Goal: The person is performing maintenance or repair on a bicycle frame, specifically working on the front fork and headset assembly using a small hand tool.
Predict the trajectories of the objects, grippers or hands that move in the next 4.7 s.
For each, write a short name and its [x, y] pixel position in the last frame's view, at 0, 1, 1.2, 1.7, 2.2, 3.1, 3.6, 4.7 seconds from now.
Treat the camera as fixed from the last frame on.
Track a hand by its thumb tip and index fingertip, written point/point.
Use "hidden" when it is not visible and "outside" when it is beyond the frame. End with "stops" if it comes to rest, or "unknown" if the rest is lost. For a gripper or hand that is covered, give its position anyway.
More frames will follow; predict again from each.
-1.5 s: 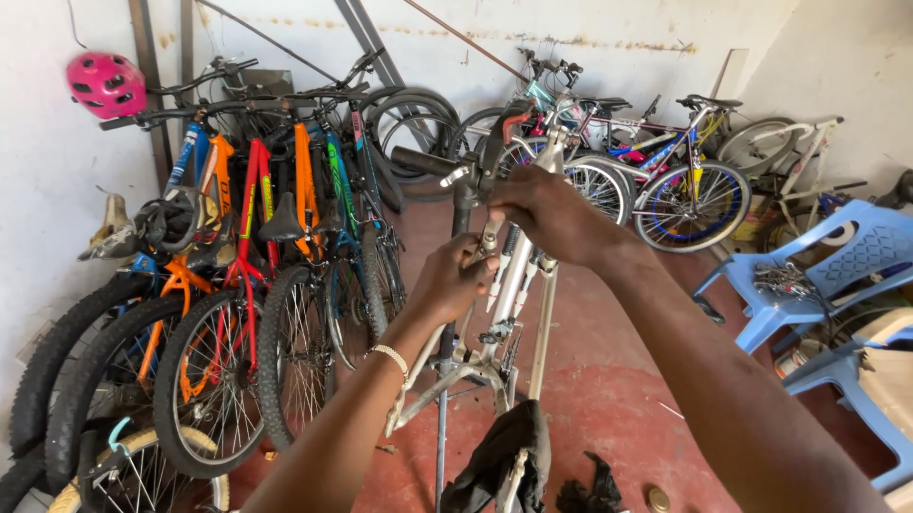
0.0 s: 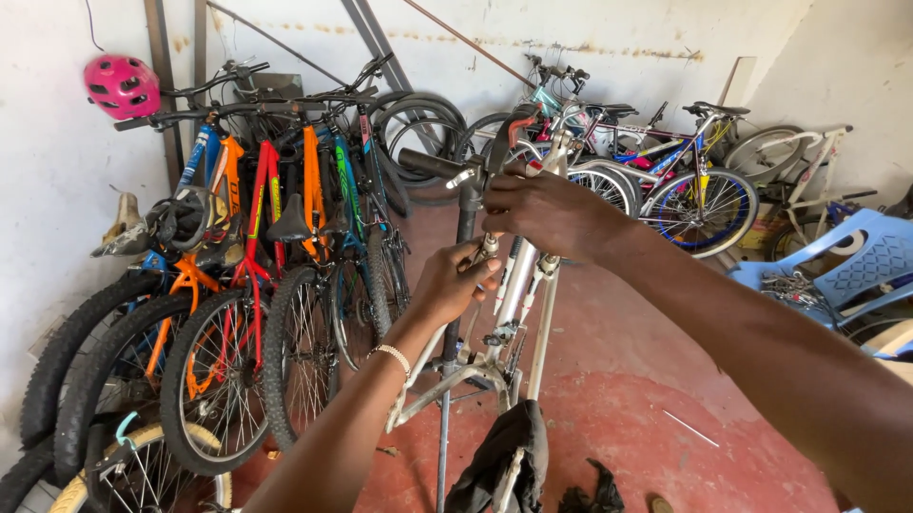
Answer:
silver bicycle frame: [515, 281] [517, 286] [510, 296] [534, 238] [531, 226] [536, 226] [527, 245] [517, 269]
left hand: [504, 265]/[491, 246] [491, 266]/[483, 249] [493, 266]/[484, 249] [484, 267]/[476, 257] [485, 273]/[477, 259] [490, 274]/[483, 258] [487, 277]/[483, 276] [490, 280]/[479, 268]
right hand: [521, 212]/[494, 229] [519, 233]/[495, 234] [499, 242]/[494, 233] [506, 254]/[502, 233] [501, 260]/[497, 258] [501, 260]/[496, 263] [499, 261]/[509, 280] [556, 251]/[554, 258]

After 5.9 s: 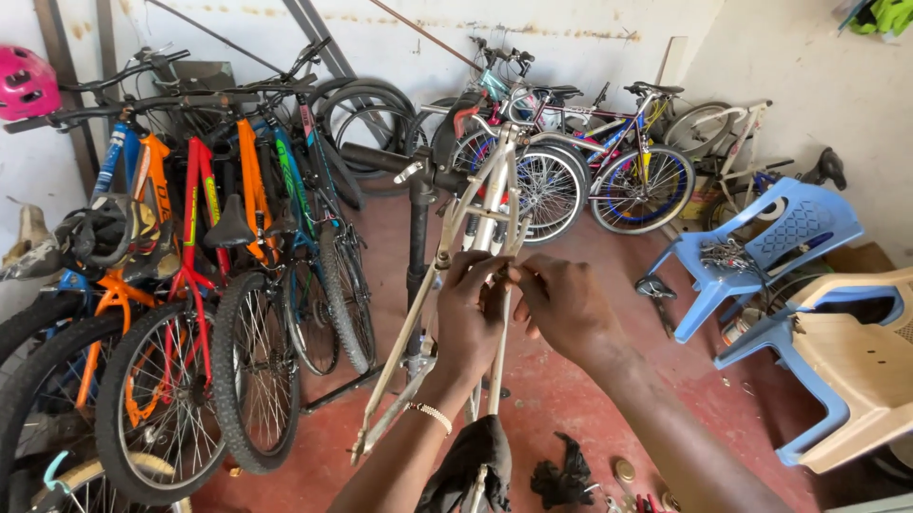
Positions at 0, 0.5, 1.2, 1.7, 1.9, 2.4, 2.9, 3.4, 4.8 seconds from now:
small metal hex key: [505, 279] [508, 289] [488, 227] [503, 258] [459, 285] [476, 217] [479, 227] [484, 238] [485, 212]
left hand: [509, 279]/[513, 261] [504, 268]/[509, 257] [498, 272]/[514, 263] [499, 268]/[519, 267] [500, 281]/[510, 271] [498, 274]/[514, 264] [489, 275]/[504, 258] [493, 271]/[503, 253] [493, 273]/[497, 247]
right hand: [521, 273]/[511, 290] [525, 296]/[507, 311] [506, 250]/[497, 246] [509, 279]/[502, 252] [496, 260]/[489, 253] [489, 229]/[487, 223] [483, 232]/[471, 217] [496, 240]/[479, 220] [520, 225]/[502, 211]

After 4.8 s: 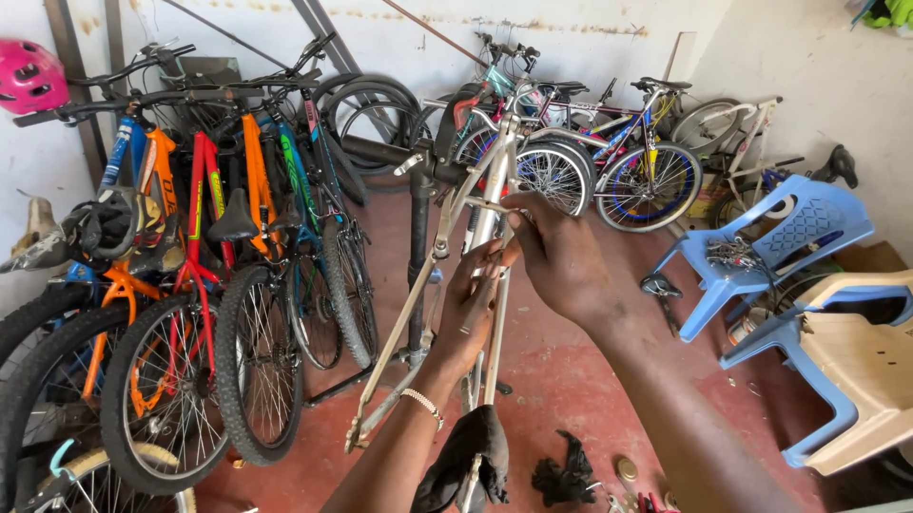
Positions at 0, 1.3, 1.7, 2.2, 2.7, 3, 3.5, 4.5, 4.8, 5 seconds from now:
silver bicycle frame: [482, 235] [489, 225] [480, 236] [487, 279] [464, 281] [480, 294] [477, 284] [475, 267] [480, 259] [480, 256]
small metal hex key: [488, 205] [461, 220] [461, 217] [495, 222] [517, 225] [531, 220] [526, 215] hidden hidden hidden
left hand: [496, 267]/[500, 241] [502, 289]/[485, 254] [480, 280]/[481, 248] [505, 219]/[503, 192] [518, 232]/[525, 208] [531, 205]/[532, 213] [533, 201]/[536, 206] [446, 198]/[451, 231] [443, 209]/[452, 238] [448, 201]/[454, 228]
right hand: [523, 218]/[505, 205] [478, 240]/[508, 274] [491, 257]/[476, 226] [477, 294]/[476, 289] [482, 287]/[466, 297] [488, 284]/[476, 294] [488, 282]/[477, 297] [526, 215]/[488, 265] [535, 224]/[500, 259] [537, 207]/[501, 249]

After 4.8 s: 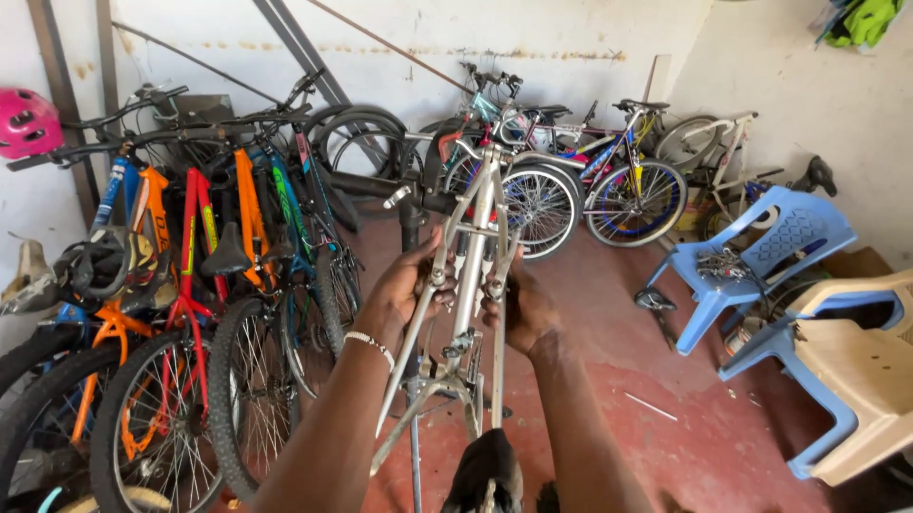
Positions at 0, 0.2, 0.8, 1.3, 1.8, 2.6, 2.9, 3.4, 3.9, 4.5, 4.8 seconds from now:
left hand: [434, 231]/[444, 258] [439, 223]/[446, 248] [446, 222]/[441, 246] [464, 219]/[449, 246] [444, 210]/[447, 239] [449, 219]/[457, 247] [448, 222]/[454, 238] stops
right hand: [525, 242]/[492, 277] [526, 226]/[492, 267] [498, 216]/[480, 257] [483, 217]/[484, 255] [514, 229]/[520, 249] [504, 253]/[504, 270] [500, 242]/[511, 252] [498, 243]/[507, 266] [498, 248]/[510, 256] [476, 253]/[490, 251] [479, 248]/[487, 253]

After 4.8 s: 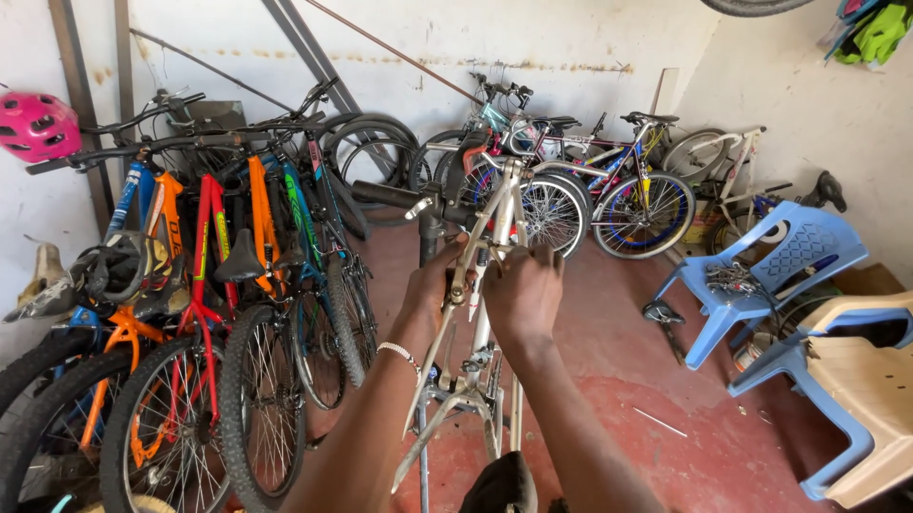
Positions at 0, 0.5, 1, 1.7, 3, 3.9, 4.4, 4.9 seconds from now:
silver bicycle frame: [481, 302] [487, 293] [490, 303] [487, 312] [495, 307] [495, 309] [494, 313] [494, 321]
small metal hex key: hidden hidden hidden hidden [528, 263] [528, 274] [528, 274] [530, 286]
left hand: [464, 240]/[466, 260] [457, 241]/[447, 270] [461, 235]/[452, 239] [559, 272]/[542, 268] [528, 247]/[509, 263] [533, 236]/[519, 247] [535, 239]/[517, 250] [539, 248]/[530, 261]
right hand: [497, 264]/[504, 270] [522, 267]/[516, 279] [520, 284]/[508, 291] [514, 296]/[500, 290] [520, 285]/[511, 290] [524, 280]/[519, 290] [523, 273]/[518, 292] [524, 282]/[516, 287]

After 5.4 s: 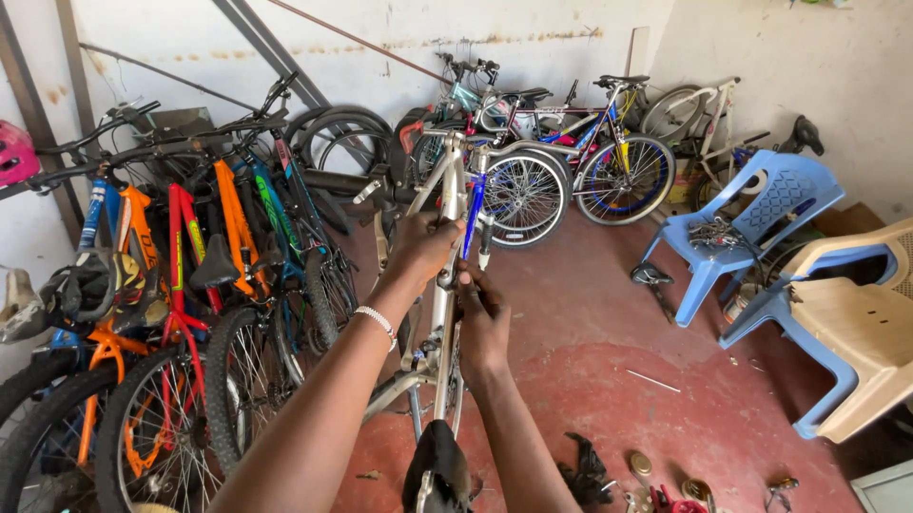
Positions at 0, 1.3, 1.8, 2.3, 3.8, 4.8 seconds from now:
silver bicycle frame: [444, 296] [440, 298] [436, 295] [437, 294] [421, 268] [424, 274]
small metal hex key: hidden hidden hidden hidden [365, 226] [468, 250]
left hand: [456, 222]/[458, 240] [462, 227]/[455, 246] [482, 228]/[465, 242] [463, 221]/[457, 241] [380, 242]/[383, 233] [380, 243]/[382, 236]
right hand: [464, 277]/[455, 262] [457, 280]/[456, 259] [452, 279]/[456, 257] [455, 263]/[450, 272] [411, 286]/[443, 272] [454, 260]/[466, 251]

